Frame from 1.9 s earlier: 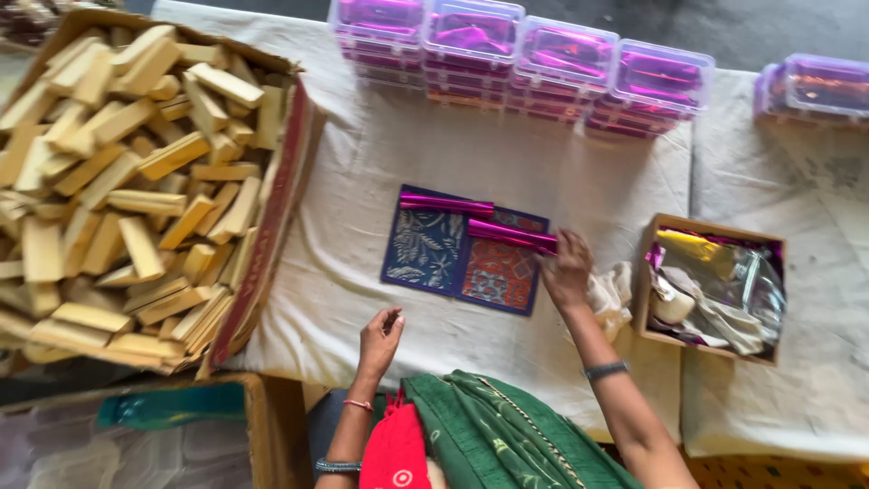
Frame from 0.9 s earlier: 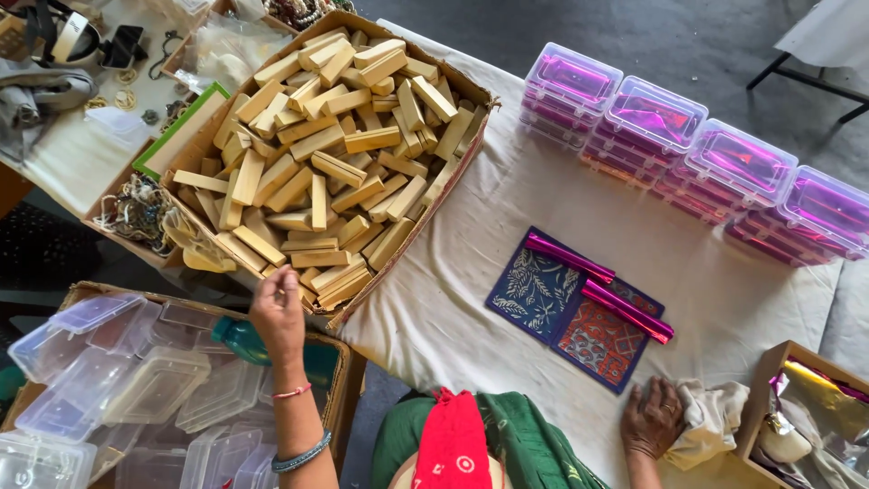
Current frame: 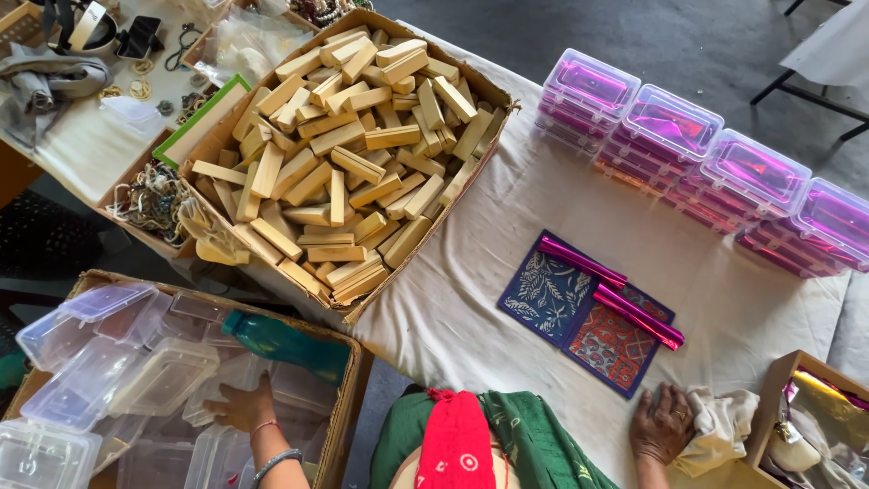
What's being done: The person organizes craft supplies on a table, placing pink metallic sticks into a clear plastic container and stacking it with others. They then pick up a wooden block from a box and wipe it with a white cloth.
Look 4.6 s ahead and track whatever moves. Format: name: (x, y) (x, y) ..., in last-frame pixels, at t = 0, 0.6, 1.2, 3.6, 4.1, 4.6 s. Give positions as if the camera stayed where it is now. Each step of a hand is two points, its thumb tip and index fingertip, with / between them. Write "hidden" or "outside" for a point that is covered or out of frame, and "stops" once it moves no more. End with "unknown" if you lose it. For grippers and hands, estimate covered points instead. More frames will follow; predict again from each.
left hand: (262, 372)/(217, 388) (256, 374)/(227, 376) (276, 366)/(228, 358) unknown
right hand: (646, 392)/(663, 385) (646, 391)/(663, 385) (648, 392)/(664, 387) (666, 389)/(687, 380) (665, 388)/(685, 379) (660, 387)/(680, 378)

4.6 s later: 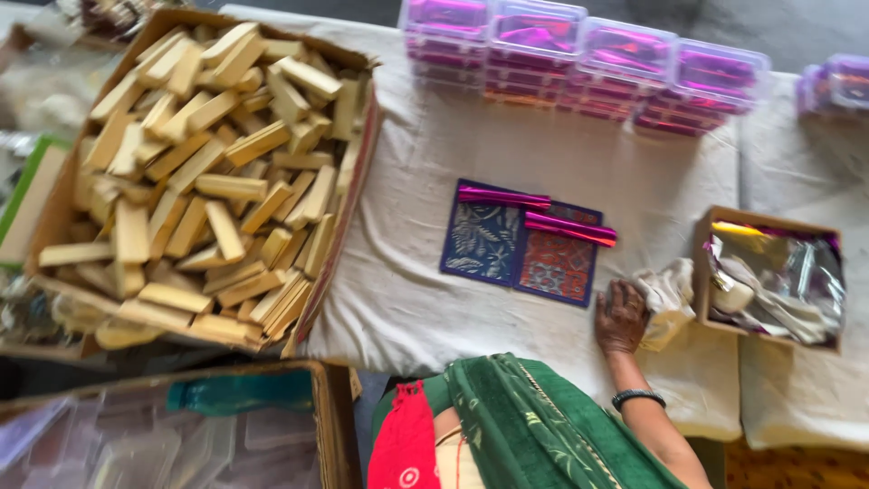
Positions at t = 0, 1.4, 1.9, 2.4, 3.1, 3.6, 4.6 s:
clear plastic hinged container: hidden (397, 342) (469, 246) (457, 266) (478, 277) (458, 256) (454, 250)
white cloth: (665, 302) (665, 302) (665, 302) (663, 293) (545, 261) (473, 272) (467, 284)
right hand: (600, 294)/(613, 280) (599, 298)/(612, 288) (607, 298)/(621, 285) (630, 302)/(656, 282) (548, 281)/(551, 267) (462, 308)/(456, 292) (471, 300)/(458, 283)

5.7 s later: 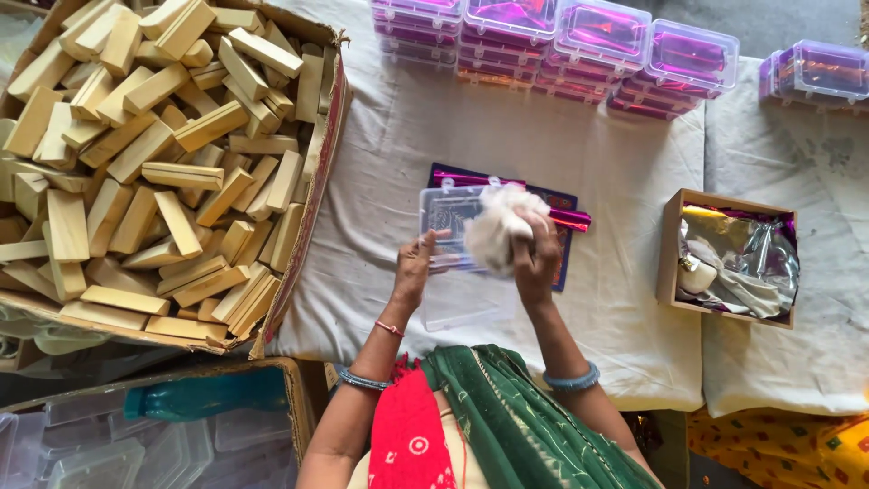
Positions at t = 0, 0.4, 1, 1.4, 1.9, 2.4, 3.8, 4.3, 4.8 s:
clear plastic hinged container: (462, 258) (469, 259) (468, 260) (458, 226) (469, 220) (490, 211) (482, 221) (535, 247) (520, 218)
white cloth: (502, 227) (476, 217) (491, 224) (500, 273) (457, 257) (488, 252) (543, 232) (510, 234) (550, 236)
left hand: (429, 232)/(449, 235) (438, 240)/(454, 259) (449, 236)/(457, 234) (414, 206)/(436, 203) (440, 216)/(453, 205) (455, 227)/(468, 221) (420, 197)/(447, 205) (498, 199)/(509, 196) (485, 184)/(487, 170)
right hand: (502, 241)/(499, 225) (463, 243)/(466, 219) (489, 240)/(495, 217) (521, 264)/(517, 249) (450, 281)/(443, 264) (469, 256)/(481, 246) (569, 251)/(554, 242) (532, 236)/(504, 224) (521, 253)/(523, 227)

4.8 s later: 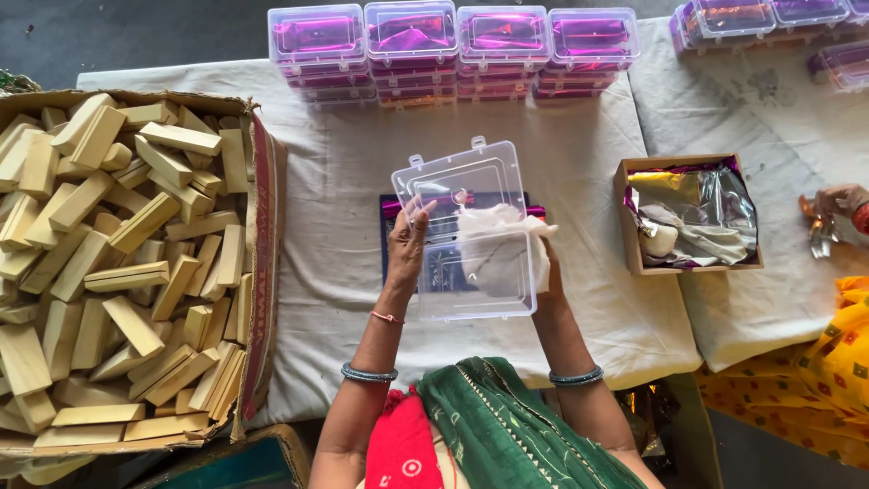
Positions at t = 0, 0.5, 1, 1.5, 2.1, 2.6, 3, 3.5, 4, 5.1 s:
pink metallic stick: (532, 212) (532, 212) (532, 212) (532, 212) (532, 212) (532, 212) (532, 212) (532, 212) (532, 212) (450, 205)
clear plastic hinged container: (468, 238) (447, 230) (439, 222) (423, 220) (446, 286) (459, 271) (441, 292) (443, 284) (434, 283) (415, 279)
white cloth: (502, 247) (516, 262) (495, 269) (473, 298) (480, 231) (425, 283) (464, 235) (609, 254) (599, 260) (599, 260)
left hand: (425, 215)/(427, 199) (400, 220)/(419, 221) (418, 245)/(413, 235) (400, 245)/(398, 232) (406, 280)/(424, 262) (406, 297)/(402, 271) (405, 289)/(409, 266) (410, 271)/(410, 259) (407, 263)/(406, 249) (371, 270)/(381, 269)
right hand: (479, 270)/(475, 245) (539, 256)/(535, 244) (476, 286)/(490, 265) (475, 321)/(468, 310) (498, 250)/(489, 234) (423, 309)/(410, 299) (467, 269)/(456, 251) (592, 262)/(599, 243) (469, 274)/(471, 251) (501, 231)/(499, 210)

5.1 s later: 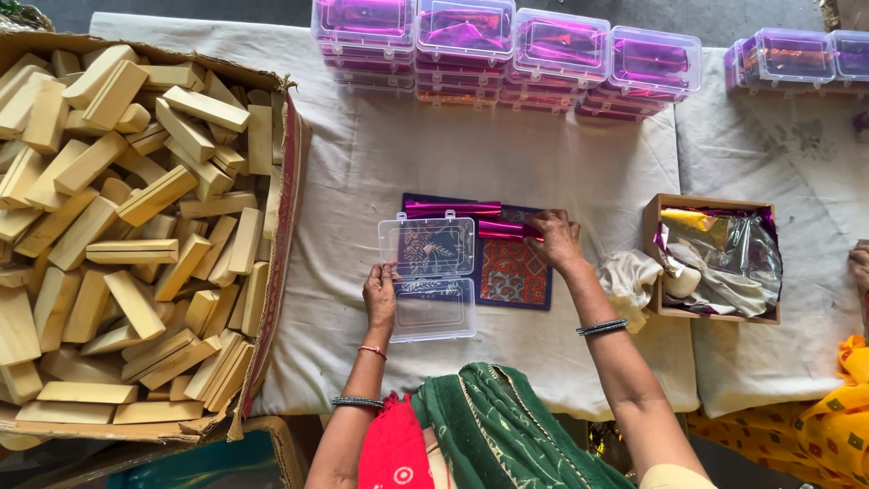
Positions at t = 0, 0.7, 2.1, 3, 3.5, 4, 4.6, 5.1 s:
pink metallic stick: (516, 231) (515, 243) (462, 267) (471, 268) (468, 260) (466, 262) (424, 295) (424, 295)
clear plastic hinged container: (430, 280) (430, 279) (473, 250) (469, 246) (468, 245) (471, 247) (429, 281) (428, 282)
left hand: (387, 264)/(397, 264) (388, 263)/(397, 263) (448, 283)/(446, 256) (448, 282)/(442, 251) (449, 281)/(441, 247) (448, 283)/(432, 253) (401, 321)/(393, 289) (393, 310)/(378, 284)
right hand: (525, 242)/(526, 220) (523, 252)/(528, 238) (472, 280)/(476, 267) (508, 294)/(507, 280) (492, 286)/(497, 269) (498, 283)/(503, 265) (461, 217)/(464, 202) (457, 223)/(458, 210)

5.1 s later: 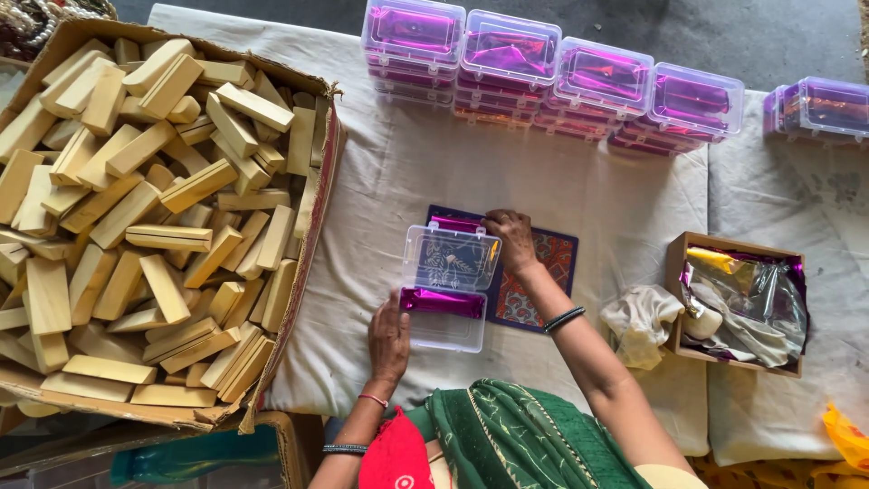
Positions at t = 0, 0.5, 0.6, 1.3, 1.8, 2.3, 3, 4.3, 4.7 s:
pink metallic stick: (468, 227) (482, 222) (513, 215) (498, 265) (490, 280) stops
clear plastic hinged container: (447, 292) (445, 297) (451, 292) (511, 244) stops
left hand: (409, 316)/(397, 288) (399, 304)/(398, 296) (404, 298)/(404, 289) (450, 244)/(449, 234) (470, 288)/(470, 260) (471, 286)/(461, 260) (472, 284)/(462, 263) (472, 275)/(464, 248) (465, 292)/(452, 262)
right hand: (480, 236)/(482, 223) (494, 239)/(498, 225) (517, 238)/(526, 226) (513, 288)/(519, 270) (498, 295)/(503, 277) (501, 293)/(501, 273) (522, 299)/(523, 294) (530, 286)/(535, 266) (552, 236)/(573, 222)

